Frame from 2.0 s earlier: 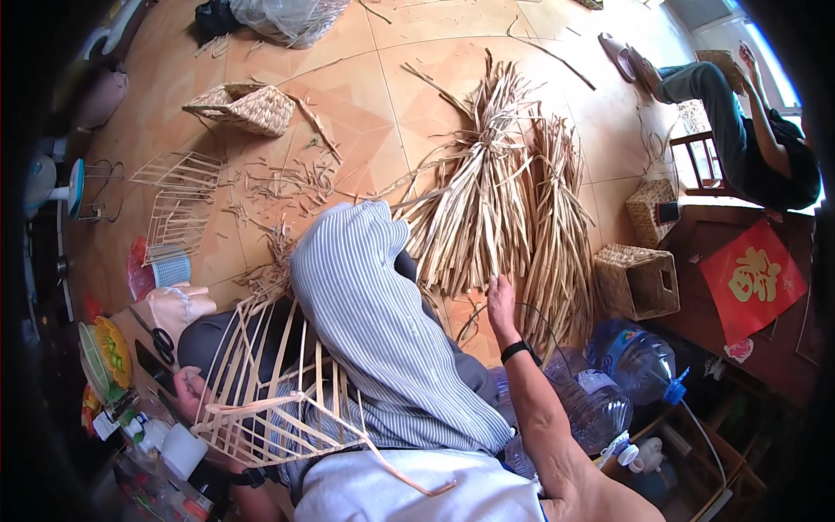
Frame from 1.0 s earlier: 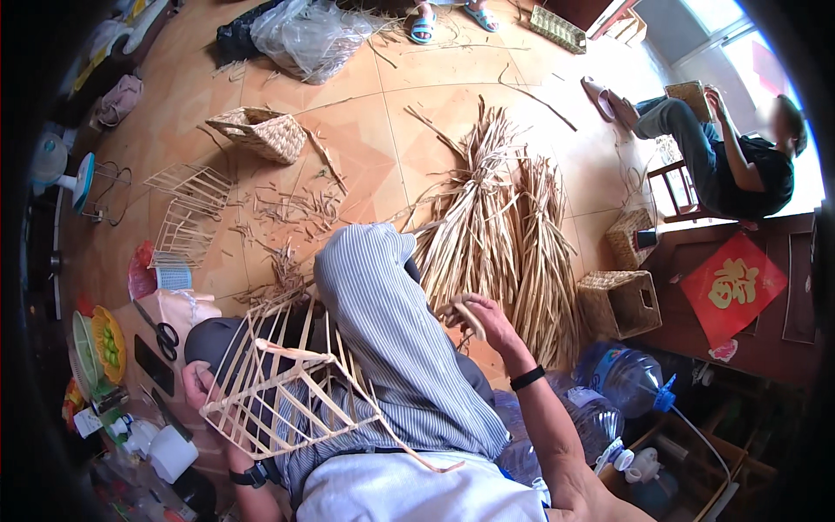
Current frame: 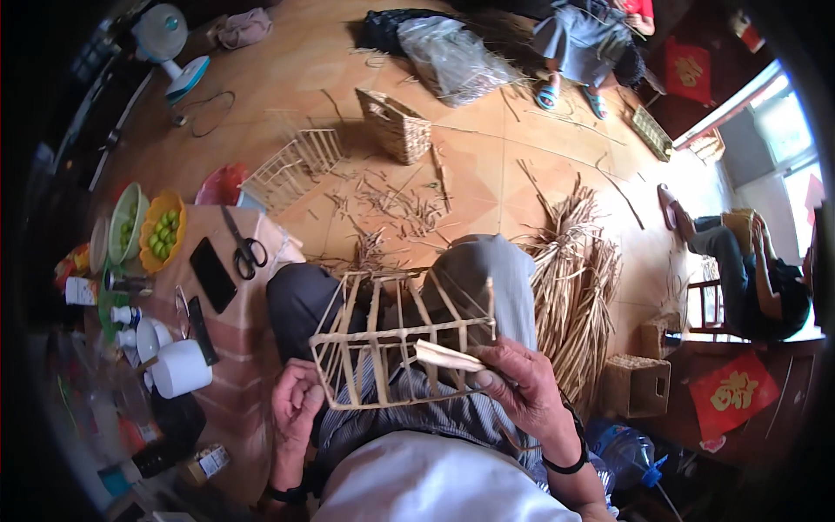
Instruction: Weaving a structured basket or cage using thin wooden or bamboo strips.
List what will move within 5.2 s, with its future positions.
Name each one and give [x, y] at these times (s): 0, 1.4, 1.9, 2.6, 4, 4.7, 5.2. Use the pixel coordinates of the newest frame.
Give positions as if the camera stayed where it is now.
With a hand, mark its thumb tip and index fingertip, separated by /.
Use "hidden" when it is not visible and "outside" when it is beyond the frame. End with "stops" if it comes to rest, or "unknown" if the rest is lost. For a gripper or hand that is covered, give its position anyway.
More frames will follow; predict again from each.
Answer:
open rectangular basket frame: [398, 339] [400, 311] [400, 315] [410, 319] stops
flat dried fiber strip: [463, 363] [452, 345] [390, 362] [420, 374] [413, 368] [411, 387] [404, 386]
left hand: [321, 388]/[317, 382] [333, 348]/[349, 337] [279, 349]/[280, 341] [348, 360]/[342, 347] [351, 371]/[358, 351] [355, 371]/[353, 352] [336, 371]/[346, 354]
right hand: [473, 377]/[472, 354] [369, 375]/[360, 362] [424, 380]/[417, 362] [383, 385]/[389, 351] [358, 340]/[356, 313] [405, 385]/[405, 368] [410, 405]/[418, 382]

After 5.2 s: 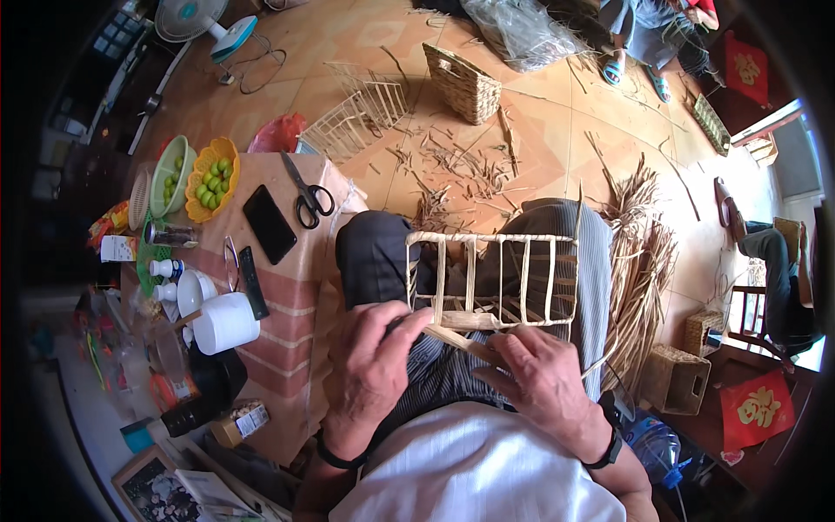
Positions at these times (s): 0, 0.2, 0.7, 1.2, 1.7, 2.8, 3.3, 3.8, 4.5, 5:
open rectangular basket frame: [492, 279] [493, 282] [492, 281] [490, 282] [485, 283] [490, 281] [486, 283] [457, 290] [424, 288] [404, 290]
flat dried fiber strip: [483, 351] [486, 350] [494, 351] [479, 343] [471, 345] [474, 342] [467, 342] [493, 372] [480, 392] [463, 405]
left hand: [411, 330]/[424, 312] [429, 322]/[444, 298] [419, 314]/[419, 299] [421, 320]/[414, 311] [408, 323]/[401, 320] [397, 308]/[400, 305] [403, 315]/[404, 321] [365, 273]/[359, 274] [369, 278]/[344, 259] [347, 281]/[326, 266]
right hand: [484, 371]/[497, 348] [487, 367]/[500, 354] [490, 365]/[507, 351] [485, 326]/[495, 291] [462, 327]/[476, 318] [484, 328]/[489, 314] [474, 334]/[486, 325] [618, 291]/[613, 292] [556, 372]/[554, 374] [586, 350]/[587, 349]

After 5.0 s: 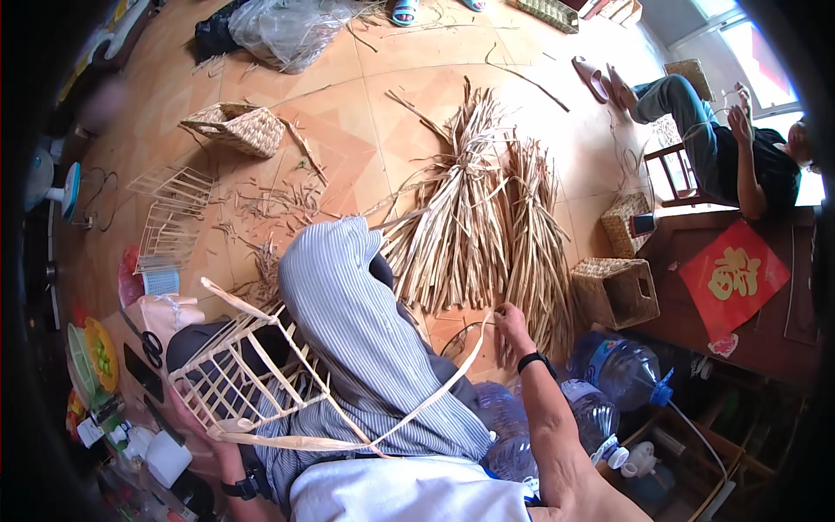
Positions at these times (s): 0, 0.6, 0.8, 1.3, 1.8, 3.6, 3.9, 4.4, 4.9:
open rectangular basket frame: [250, 375] [251, 387] [252, 385] [255, 389] [252, 375] [269, 361] [274, 355] [242, 386] [239, 378]
flat dried fiber strip: [359, 446] [366, 463] [369, 466] [372, 469] [368, 452] [348, 425] [349, 413] [295, 439] [274, 429]
flat dried fiber strip: hidden hidden hidden [465, 255] [482, 256] hidden [503, 266] [445, 309] [275, 418]
left hand: [199, 398]/[186, 390] [206, 426]/[195, 430] [208, 431]/[199, 431] [216, 434]/[197, 433] [193, 393]/[186, 388] [196, 386]/[203, 386] [201, 382]/[202, 375] [196, 424]/[187, 418] [230, 423]/[213, 415]
right hand: [494, 311]/[495, 308] [494, 280]/[498, 283] [494, 283]/[499, 286] [458, 278]/[460, 287] [469, 262]/[466, 268] [475, 358]/[475, 358] [489, 302]/[493, 302] [470, 264]/[459, 252] [246, 417]/[242, 408]

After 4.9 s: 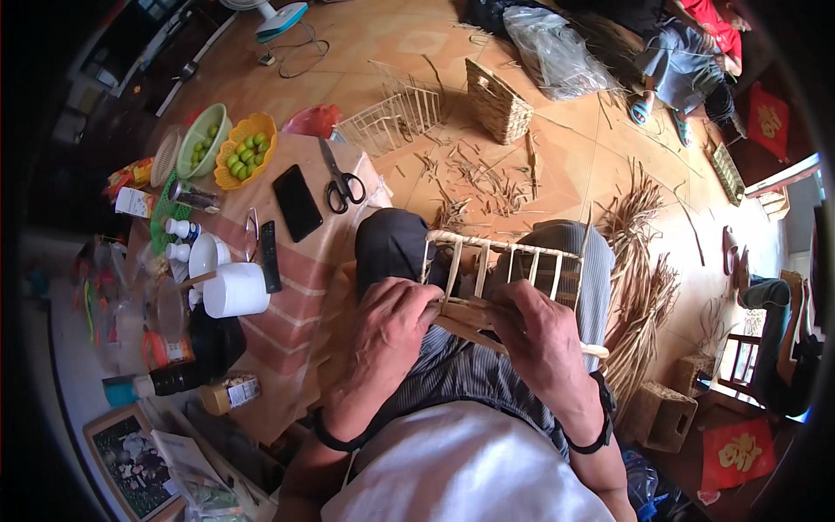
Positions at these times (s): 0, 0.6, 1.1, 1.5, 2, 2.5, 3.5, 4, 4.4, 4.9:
open rectangular basket frame: [502, 281] [503, 282] [503, 285] [500, 290] [500, 295] [500, 294] [501, 293] [493, 296] stops
flat dried fiber strip: [485, 341] [455, 329] [455, 330] [464, 347] [467, 347] [470, 348] [513, 339] [509, 344] [486, 344] [541, 356]
flat dried fiber strip: [528, 329] [541, 326] [541, 329] [546, 338] [550, 345] [525, 338] [533, 302] [531, 280] [536, 242] [505, 222]
left hand: [430, 311]/[436, 292] [421, 308]/[439, 273] [425, 308]/[438, 285] [431, 332]/[438, 316] [438, 325]/[440, 313] [443, 322]/[452, 311] [449, 329]/[446, 315] [451, 344]/[463, 300] [439, 341]/[454, 314] [439, 340]/[451, 321]
right hand: [494, 313]/[505, 304] [456, 294]/[464, 290] [458, 312]/[470, 302] [479, 345]/[477, 317] [483, 352]/[489, 337] [481, 377]/[487, 355] [565, 330]/[576, 320] [538, 264]/[526, 263] [470, 300]/[478, 288] [451, 317]/[474, 277]

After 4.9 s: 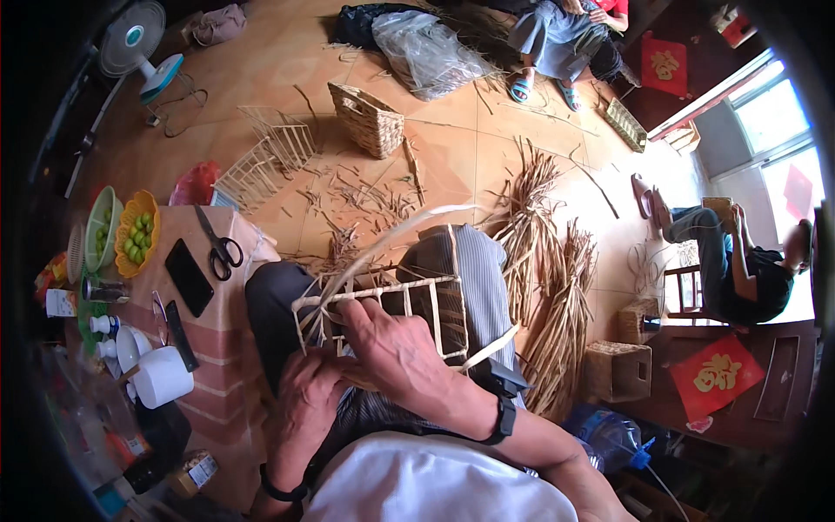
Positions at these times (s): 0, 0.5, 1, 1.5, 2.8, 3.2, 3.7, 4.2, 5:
open rectangular basket frame: [381, 320] [385, 328] [379, 328] [372, 325] [358, 328] [354, 327] [363, 319] [366, 319] [379, 326]
flat dried fiber strip: [450, 369] [412, 382] [430, 391] [408, 392] [438, 410] [449, 416] [459, 408] [448, 406] [440, 395]
flat dried fiber strip: [372, 251] [350, 309] [367, 326] [389, 346] [454, 378] [459, 394] [463, 391] [456, 380] [447, 368]
flat dried fiber strip: hidden hidden hidden hidden hidden hidden [508, 294] [501, 332] [565, 321]
left hand: [343, 381]/[347, 362] [346, 382]/[350, 354] [358, 376]/[371, 346] [337, 370]/[357, 356] [331, 376]/[339, 363] [358, 388]/[328, 372] [359, 377]/[343, 366] [343, 375]/[348, 364] [345, 385]/[360, 356]
right hand: [343, 360]/[352, 316] [421, 364]/[425, 341] [436, 340]/[431, 351] [437, 370]/[434, 380] [526, 330]/[524, 332] [523, 311]/[530, 307] [506, 305]/[505, 312] [485, 367]/[488, 369] [593, 320]/[592, 312]

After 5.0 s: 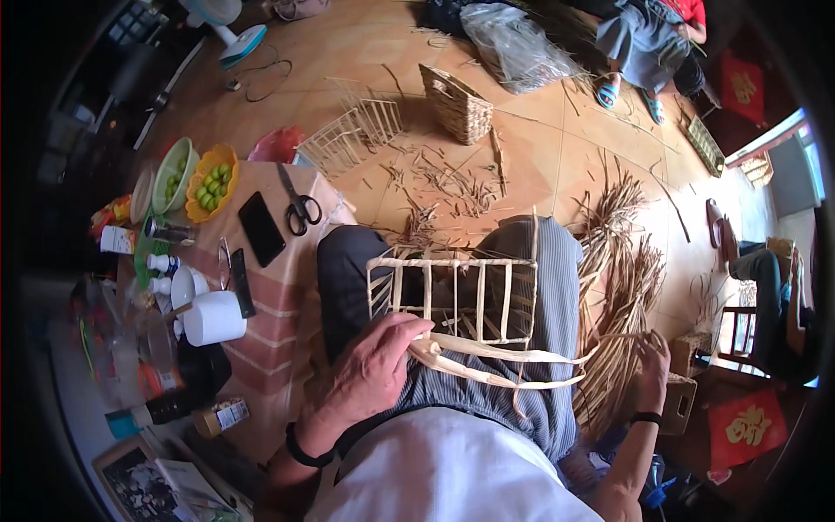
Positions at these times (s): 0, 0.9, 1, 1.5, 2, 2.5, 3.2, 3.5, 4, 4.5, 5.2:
flat dried fiber strip: [496, 380] [466, 372] [463, 371] [447, 373] [446, 377] [439, 379] [447, 379] [452, 368] [490, 359] [470, 358] [487, 360]
flat dried fiber strip: [509, 354] [462, 345] [459, 344] [441, 355] [441, 362] [437, 360] [441, 360] [453, 359] [537, 356] [523, 357] [497, 351]
flat dried fiber strip: [624, 337] [510, 356] [510, 356] [517, 357] [537, 358] [541, 367] [522, 353] [537, 349] [519, 337] [510, 338] [519, 267]
left hand: [404, 354]/[427, 326] [416, 329]/[422, 313] [416, 326]/[418, 312] [415, 335]/[418, 307] [410, 345]/[412, 337] [406, 338]/[416, 331] [412, 360]/[432, 339] [419, 359]/[435, 339] [421, 347]/[423, 340] [421, 348]/[428, 337] [424, 349]/[431, 308]
right hand: [650, 341]/[651, 332] [487, 353]/[490, 350] [477, 350]/[485, 352] [457, 353]/[470, 355] [458, 354]/[468, 351] [462, 386]/[465, 374] [459, 392]/[477, 375] [467, 379]/[474, 368] [561, 326]/[574, 321] [489, 367]/[477, 362] [483, 268]/[467, 272]

